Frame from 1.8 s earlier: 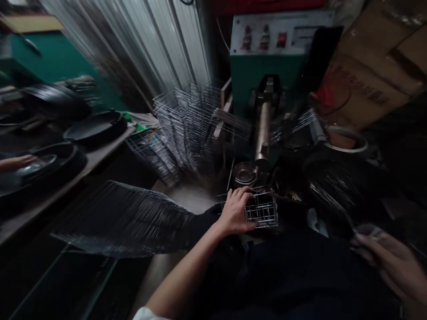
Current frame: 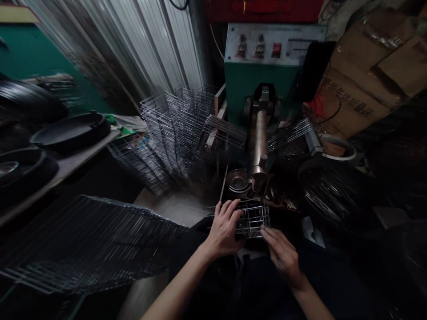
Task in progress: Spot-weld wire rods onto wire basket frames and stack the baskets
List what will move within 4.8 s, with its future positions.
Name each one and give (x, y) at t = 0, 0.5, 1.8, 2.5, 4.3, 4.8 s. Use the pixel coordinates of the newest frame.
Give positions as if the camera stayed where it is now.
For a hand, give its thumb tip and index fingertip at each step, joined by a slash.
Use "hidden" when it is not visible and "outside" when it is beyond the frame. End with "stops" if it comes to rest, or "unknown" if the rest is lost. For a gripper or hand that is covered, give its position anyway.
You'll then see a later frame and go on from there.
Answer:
small wire basket: (246, 219) (242, 215) (248, 204) (247, 204) (243, 200) (236, 198)
short wire rod: (264, 222) (260, 212) (260, 197) (262, 200) hidden hidden
left hand: (244, 237)/(243, 215) (242, 229)/(241, 205) (240, 208)/(239, 182) (241, 206)/(240, 180) (221, 219)/(207, 178) (215, 218)/(208, 185)
right hand: (269, 241)/(261, 232) (263, 228)/(257, 221) (261, 205)/(260, 203) (261, 204)/(260, 207) unknown

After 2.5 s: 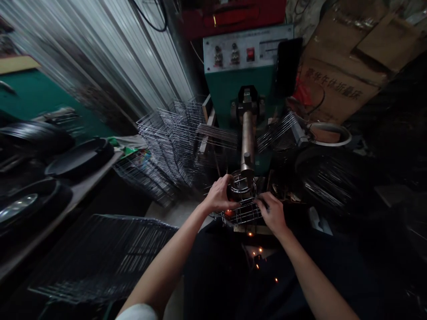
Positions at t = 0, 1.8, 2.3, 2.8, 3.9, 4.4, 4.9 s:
small wire basket: (244, 201) (241, 198) (234, 197) (262, 221) (270, 205) (270, 201) (266, 196)
short wire rod: hidden hidden hidden (258, 230) (253, 214) (252, 207) hidden
left hand: (239, 204)/(235, 180) (222, 219)/(205, 183) (217, 219)/(207, 189) (251, 237)/(243, 209) (259, 223)/(250, 201) (259, 216)/(249, 196) (255, 207)/(246, 188)

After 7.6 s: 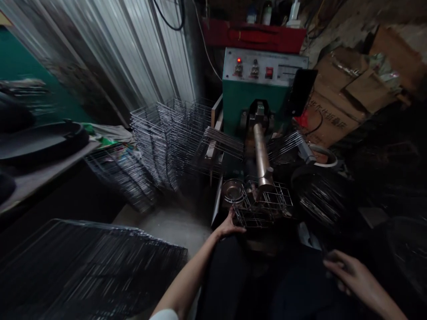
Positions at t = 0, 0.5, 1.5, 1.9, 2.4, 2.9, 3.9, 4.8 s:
small wire basket: (262, 206) (247, 209) (277, 230) (281, 228) (280, 225) (279, 222) (274, 213) (264, 203)
short wire rod: hidden hidden (278, 245) (266, 233) (265, 231) (263, 227) hidden hidden
left hand: (245, 232)/(236, 202) (229, 231)/(222, 205) (263, 244)/(255, 218) (266, 244)/(258, 219) (265, 243)/(256, 217) (265, 238)/(256, 214) (259, 218)/(252, 199) (254, 207)/(248, 187)
right hand: (321, 258)/(323, 262) (312, 267)/(309, 259) (290, 248)/(279, 243) (276, 245)/(262, 234) (275, 243)/(261, 235) (272, 237)/(260, 232) (263, 215)/(255, 214) (264, 202)/(262, 206)

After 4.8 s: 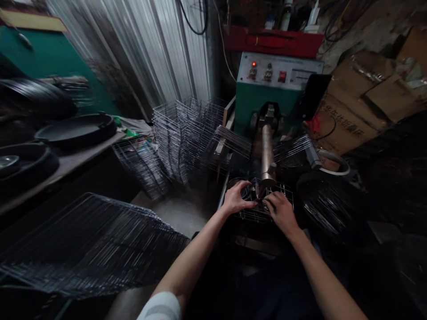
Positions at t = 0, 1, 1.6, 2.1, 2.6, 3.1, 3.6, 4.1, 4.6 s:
small wire basket: (266, 202) (256, 200) (265, 220) (275, 222) (277, 218) (277, 219) (271, 211) (274, 208) (271, 209)
short wire rod: hidden hidden (259, 238) (258, 222) (262, 220) (261, 219) hidden hidden hidden
left hand: (256, 204)/(251, 185) (235, 220)/(230, 195) (242, 232)/(235, 197) (259, 233)/(255, 208) (262, 229)/(256, 206) (262, 227)/(256, 206) (260, 214)/(253, 197) (260, 215)/(251, 194) (260, 213)/(250, 195)
right hand: (266, 200)/(264, 204) (299, 226)/(303, 227) (269, 242)/(261, 238) (268, 233)/(256, 223) (270, 229)/(258, 222) (269, 226)/(259, 221) (265, 211)/(262, 210) (265, 211)/(263, 209) (266, 209)/(265, 207)

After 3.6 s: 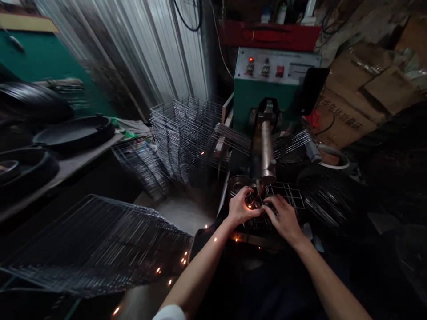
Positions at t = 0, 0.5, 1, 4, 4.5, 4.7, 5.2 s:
small wire basket: (272, 205) (276, 202) (272, 203) hidden (262, 207) (262, 210) (267, 215)
short wire rod: hidden hidden hidden hidden (361, 290) (364, 297) (357, 246)
right hand: (267, 206)/(264, 204) (267, 205)/(265, 203) (267, 204)/(266, 202) (356, 279)/(358, 286) (354, 287)/(357, 297) (360, 288)/(364, 300) (351, 253)/(353, 257)

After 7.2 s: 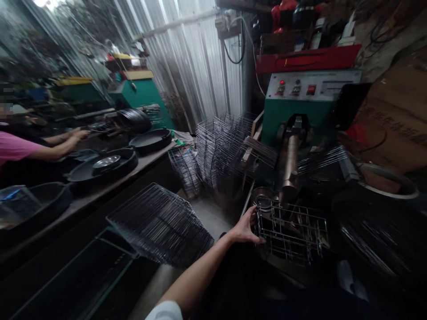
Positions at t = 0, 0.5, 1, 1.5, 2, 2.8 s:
small wire basket: (288, 229) (288, 229) (282, 226) (281, 227) (279, 225) (277, 218)
short wire rod: hidden hidden (394, 297) (282, 234) (279, 231) (284, 223)
left hand: (264, 244)/(259, 205) (263, 244)/(258, 204) (261, 239)/(256, 204) (259, 243)/(254, 205) (257, 241)/(253, 205) (260, 233)/(255, 201)

